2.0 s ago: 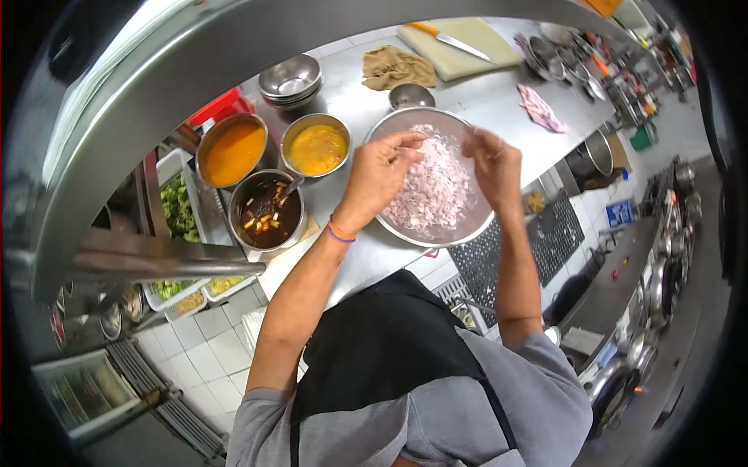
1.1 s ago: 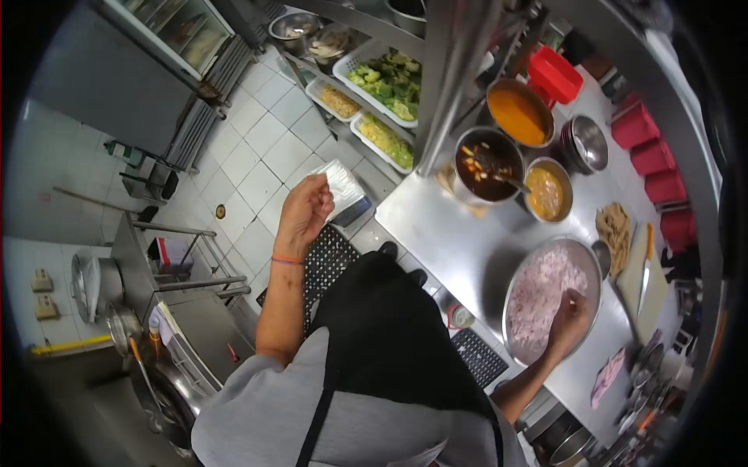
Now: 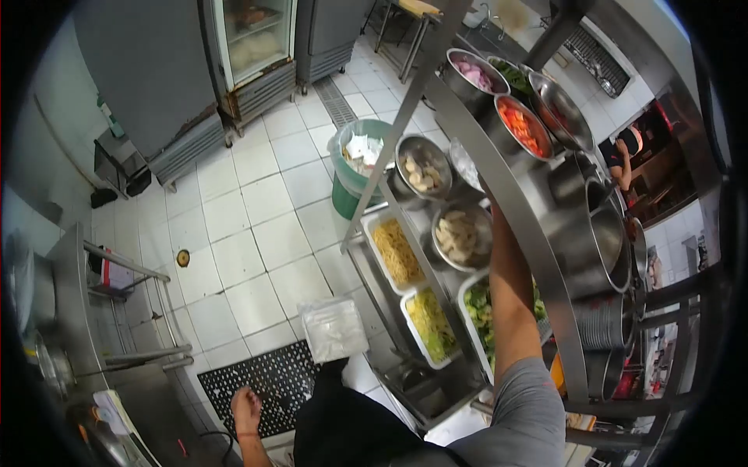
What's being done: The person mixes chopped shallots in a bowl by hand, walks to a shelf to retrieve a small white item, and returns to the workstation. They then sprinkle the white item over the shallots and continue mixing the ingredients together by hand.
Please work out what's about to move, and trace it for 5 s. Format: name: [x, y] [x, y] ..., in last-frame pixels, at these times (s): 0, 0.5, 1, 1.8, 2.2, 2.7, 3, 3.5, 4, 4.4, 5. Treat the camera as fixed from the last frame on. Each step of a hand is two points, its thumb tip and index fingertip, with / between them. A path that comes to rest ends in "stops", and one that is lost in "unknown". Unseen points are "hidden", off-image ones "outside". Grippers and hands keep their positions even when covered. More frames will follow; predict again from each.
left hand: [245, 387]/[246, 394] [252, 412]/[261, 415] [251, 350]/[254, 353] [428, 404]/[431, 404] outside outside/[525, 461] outside outside/[518, 464] outside outside/[537, 463] outside
right hand: [483, 171]/[485, 173] [483, 176]/[485, 175] [472, 213]/[470, 207] outside outside outside outside outside outside outside outside

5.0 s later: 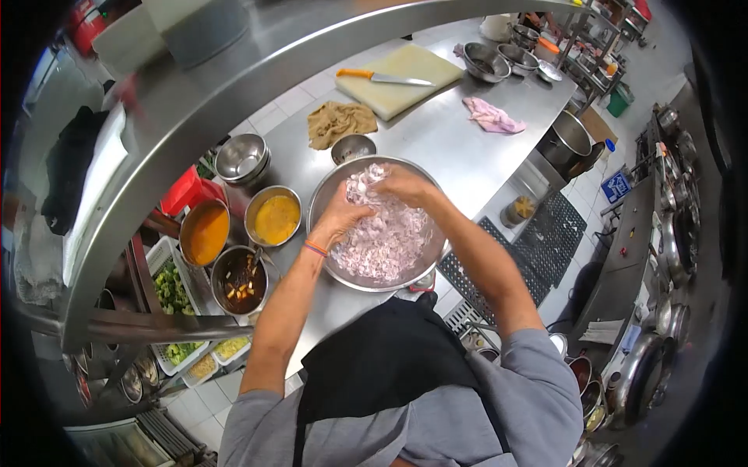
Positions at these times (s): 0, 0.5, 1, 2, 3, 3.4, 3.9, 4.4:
left hand: [376, 209]/[366, 182] [373, 224]/[372, 224] [365, 213]/[359, 200] [371, 231]/[361, 219] [364, 242]/[361, 210] [384, 280]/[352, 228] [382, 238]/[371, 207] [371, 249]/[376, 213]
right hand: [370, 191]/[366, 179] [385, 233]/[391, 223] [391, 213]/[388, 200] [391, 210]/[393, 194] [379, 223]/[376, 204] [392, 229]/[391, 237] [394, 216]/[397, 188] [395, 244]/[386, 221]

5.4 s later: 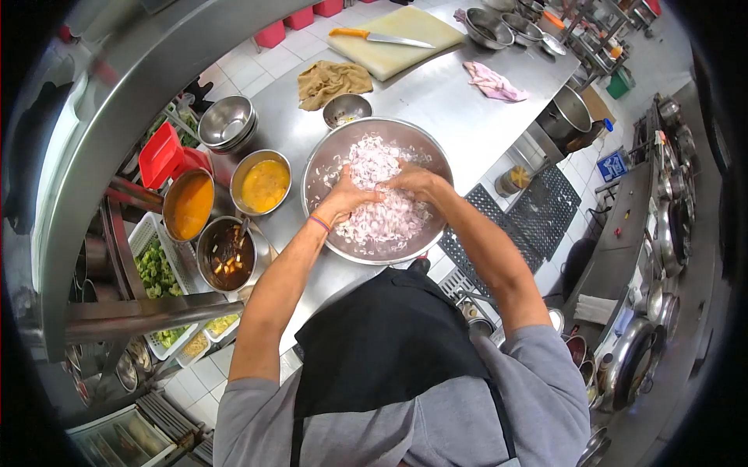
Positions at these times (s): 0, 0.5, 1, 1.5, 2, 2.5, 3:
left hand: [382, 198]/[360, 167] [371, 182]/[359, 155] [378, 184]/[370, 156] [367, 211]/[353, 184] [369, 199]/[369, 177] [372, 196]/[356, 158] [361, 216]/[359, 179]
right hand: [383, 189]/[391, 169] [388, 181]/[390, 158] [362, 166]/[371, 151] [410, 203]/[409, 177] [374, 192]/[370, 166] [389, 183]/[382, 153] [386, 202]/[380, 175]

